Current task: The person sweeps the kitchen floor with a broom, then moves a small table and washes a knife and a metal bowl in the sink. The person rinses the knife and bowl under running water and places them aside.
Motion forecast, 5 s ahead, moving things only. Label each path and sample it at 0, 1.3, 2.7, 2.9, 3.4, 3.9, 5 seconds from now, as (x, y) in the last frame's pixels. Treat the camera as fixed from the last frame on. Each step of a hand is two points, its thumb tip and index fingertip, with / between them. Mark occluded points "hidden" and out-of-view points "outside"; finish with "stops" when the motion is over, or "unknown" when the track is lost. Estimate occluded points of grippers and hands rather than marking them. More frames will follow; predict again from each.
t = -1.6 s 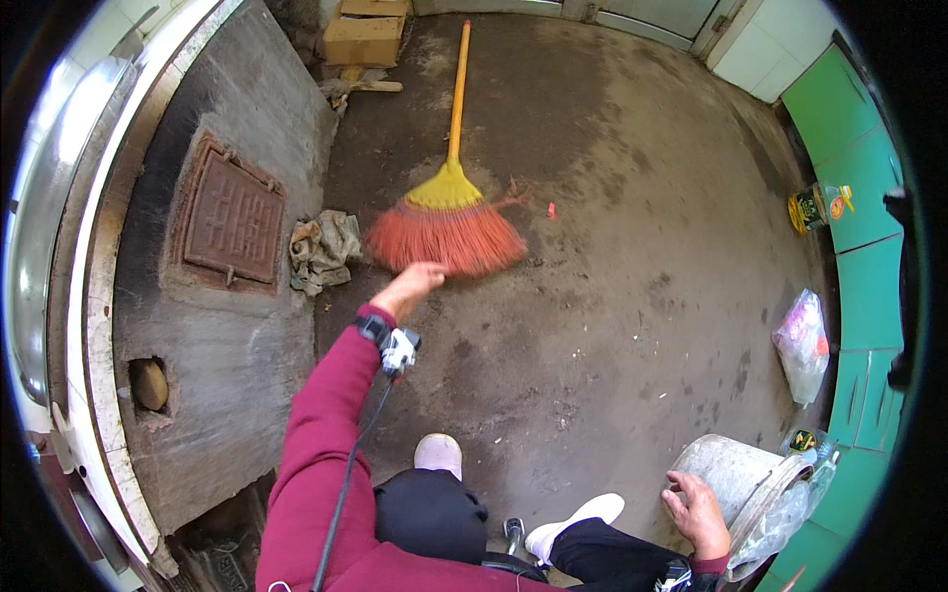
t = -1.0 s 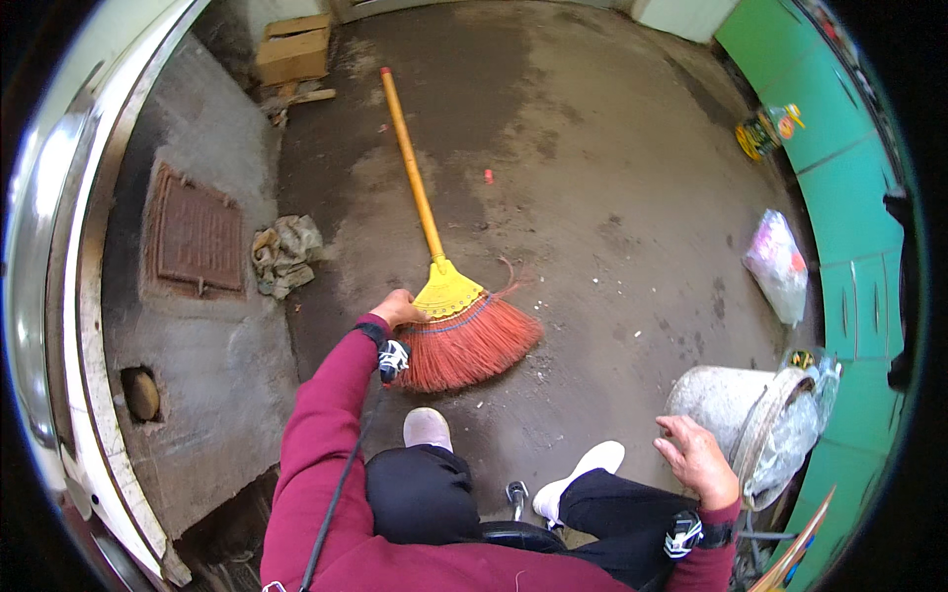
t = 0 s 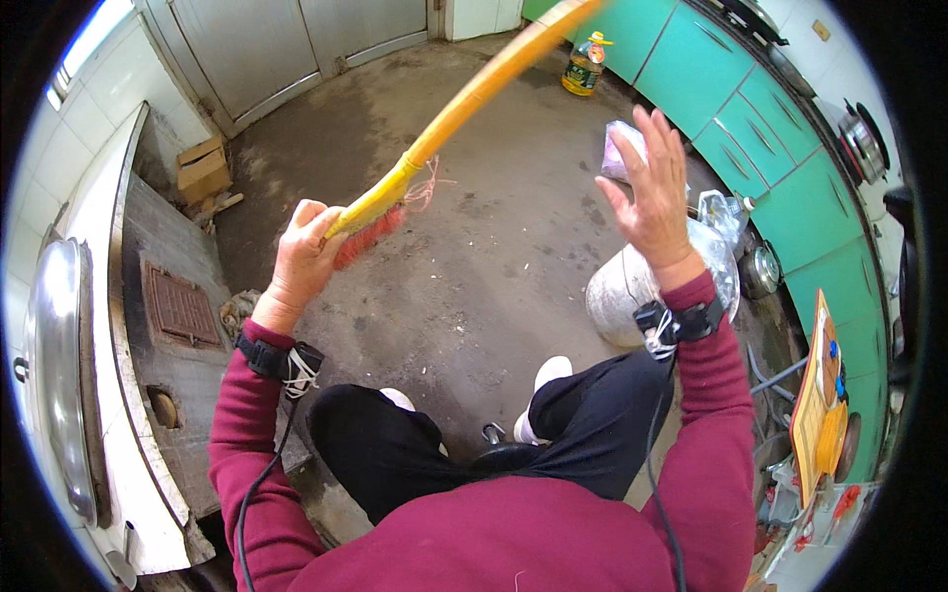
broom with red bristles and yellow handle: (437, 136) (658, 208) (547, 112) (546, 106) (447, 110) (563, 215) (561, 327)
left hand: (342, 235)/(342, 212) (433, 291)/(428, 272) (411, 271)/(409, 260) (417, 272)/(413, 257) (396, 261)/(395, 252) (384, 262)/(385, 258) (290, 395)/(289, 390)
right hand: (613, 185)/(619, 134) (705, 97)/(710, 125) (543, 65)/(558, 81) (526, 116)/(540, 123) (523, 50)/(529, 60) (692, 118)/(681, 150) (760, 211)/(732, 249)

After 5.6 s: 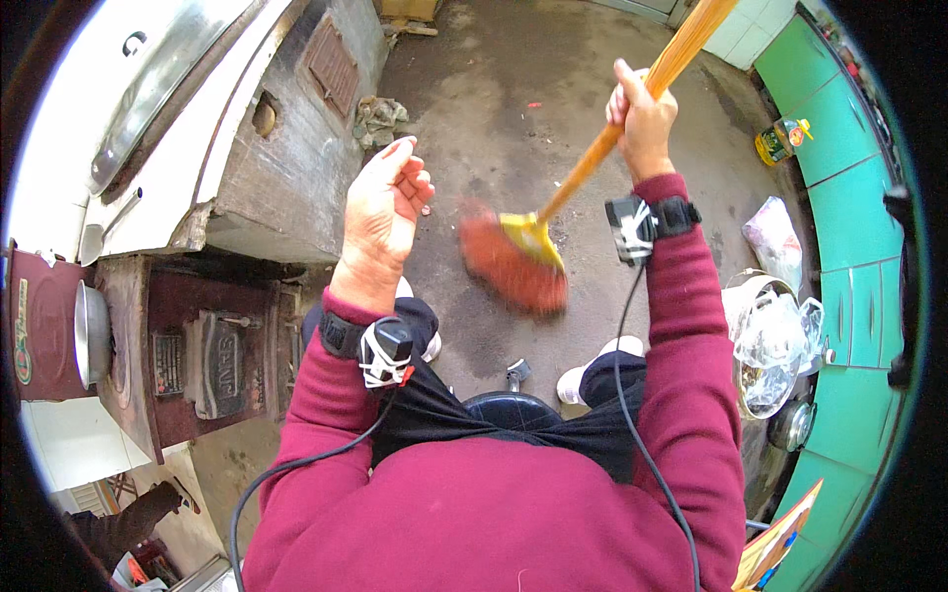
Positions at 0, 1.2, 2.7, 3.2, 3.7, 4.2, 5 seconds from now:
broom with red bristles and yellow handle: (595, 154) (636, 190) (580, 91) (560, 82) (506, 150) (477, 164) (603, 155)
left hand: (396, 148)/(404, 141) (416, 132)/(431, 126) (487, 134)/(493, 131) (523, 127)/(541, 147) (503, 132)/(508, 136) (503, 145)/(508, 151) (525, 126)/(510, 125)
right hand: (622, 68)/(633, 90) (680, 59)/(698, 92) outside/(633, 17) (652, 27)/(652, 56) (688, 138)/(688, 93) (654, 143)/(645, 168) (613, 299)/(606, 300)

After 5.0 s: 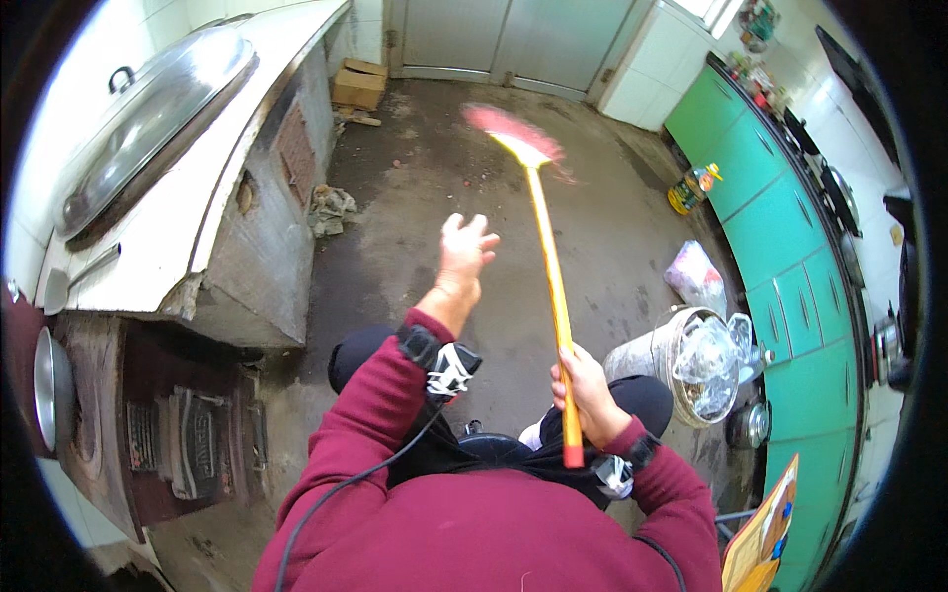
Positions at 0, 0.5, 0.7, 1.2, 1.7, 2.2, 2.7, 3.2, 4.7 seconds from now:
broom with red bristles and yellow handle: (545, 237) (507, 268) (494, 207) (519, 230) (566, 189) (550, 325) (503, 170) (510, 267) (612, 211)
left hand: (484, 218)/(467, 216) (394, 206)/(400, 200) (367, 208)/(377, 205) (401, 208)/(405, 202) (408, 207)/(414, 203) (406, 214)/(412, 207) (395, 204)/(398, 202) (417, 221)/(425, 216) (434, 223)/(424, 221)
right hand: (565, 349)/(559, 352) (486, 301)/(474, 309) (494, 263)/(484, 274) (503, 266)/(498, 277) (633, 288)/(633, 303) (613, 427)/(613, 440) (559, 244)/(565, 260) (591, 338)/(599, 350) (607, 253)/(604, 259)

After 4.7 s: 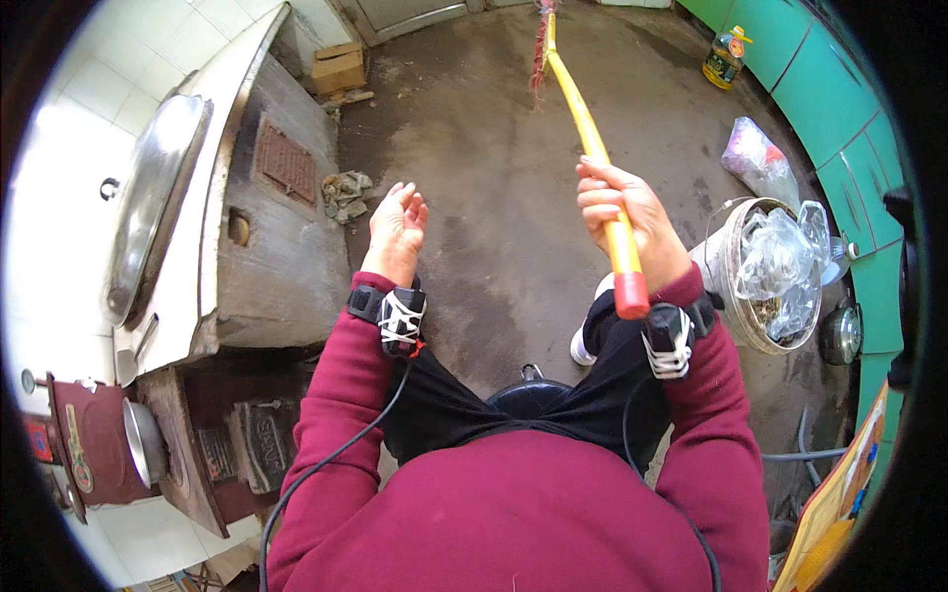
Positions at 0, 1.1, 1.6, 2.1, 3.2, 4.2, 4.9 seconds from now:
broom with red bristles and yellow handle: (575, 104) (409, 98) (516, 50) (387, 53) outside (465, 33) (441, 40)
left hand: (407, 184)/(400, 184) (358, 117)/(363, 118) (359, 101)/(366, 103) (340, 87)/(347, 86) (356, 62)/(362, 62) (393, 56)/(399, 58) (400, 47)/(409, 48)
right hand: (588, 159)/(585, 168) (467, 135)/(442, 148) (526, 81)/(520, 98) (422, 79)/(407, 89) (512, 22)/(521, 29) (515, 79)/(518, 89) (470, 65)/(473, 73)

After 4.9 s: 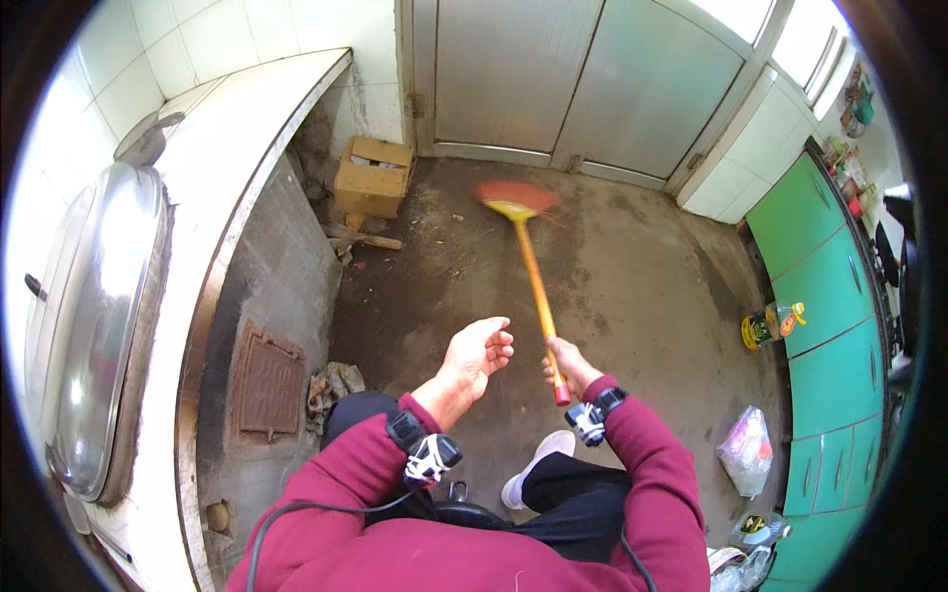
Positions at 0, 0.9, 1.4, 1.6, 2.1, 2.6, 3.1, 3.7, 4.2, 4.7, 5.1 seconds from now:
broom with red bristles and yellow handle: (532, 269) (438, 305) (622, 348) (610, 415) (513, 276) (544, 380) (500, 296) (516, 270) (549, 276) (557, 255) (443, 256)
left hand: (494, 320)/(503, 323) (443, 306)/(451, 306) (484, 325)/(491, 326) (490, 327)/(498, 330) (490, 325)/(498, 329) (503, 333)/(513, 336) (476, 321)/(488, 324) (475, 324)/(485, 326) (496, 333)/(507, 335) (486, 332)/(500, 333) (456, 316)/(471, 317)
right hand: (553, 336)/(551, 346) (520, 443)/(512, 455) (723, 473)/(728, 477) (713, 504)/(721, 506) (617, 354)/(635, 359) (675, 442)/(690, 441) (633, 393)/(651, 398) (630, 352)/(647, 357) (623, 361)/(639, 370) (576, 338)/(582, 345) (476, 348)/(473, 345)

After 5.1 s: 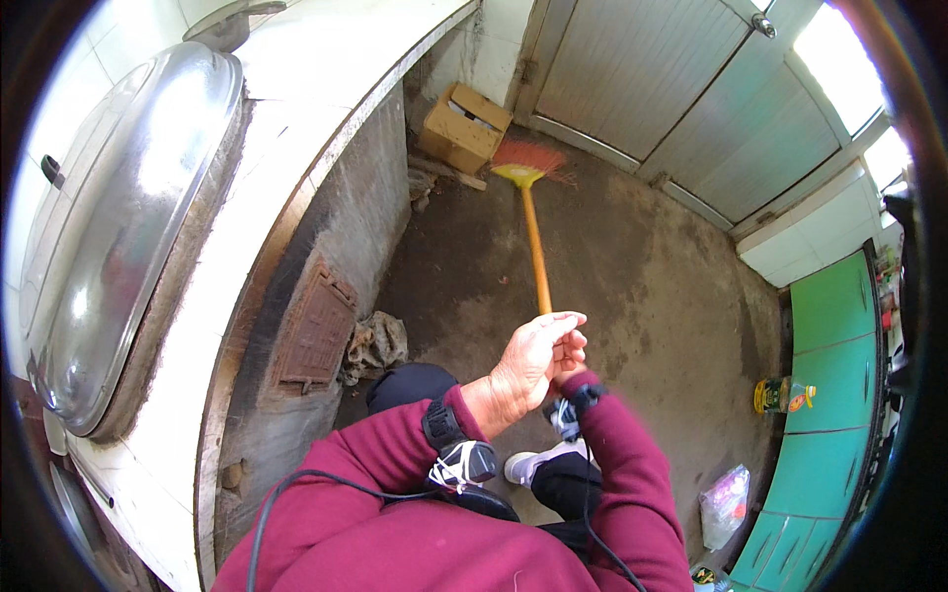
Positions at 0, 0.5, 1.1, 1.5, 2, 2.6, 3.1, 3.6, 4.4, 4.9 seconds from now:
broom with red bristles and yellow handle: (535, 237) (572, 279) (555, 246) (544, 213) (572, 217) (579, 232) (575, 219) (563, 252) (578, 376) (531, 287)
left hand: (569, 316)/(581, 320) (575, 321)/(585, 323) (576, 322)/(587, 325) (576, 320)/(586, 325) (580, 328)/(591, 332) (582, 331)/(593, 333) (580, 329)/(590, 332) (578, 329)/(589, 329) (586, 331)/(593, 333) (574, 320)/(583, 323)
right hand: (542, 339)/(537, 335) (565, 407)/(576, 395) (566, 349)/(564, 338) (552, 292)/(555, 293) (573, 289)/(573, 292) (585, 328)/(580, 327) (570, 302)/(572, 301) (579, 387)/(581, 371) (637, 524)/(639, 498) (602, 432)/(608, 405)

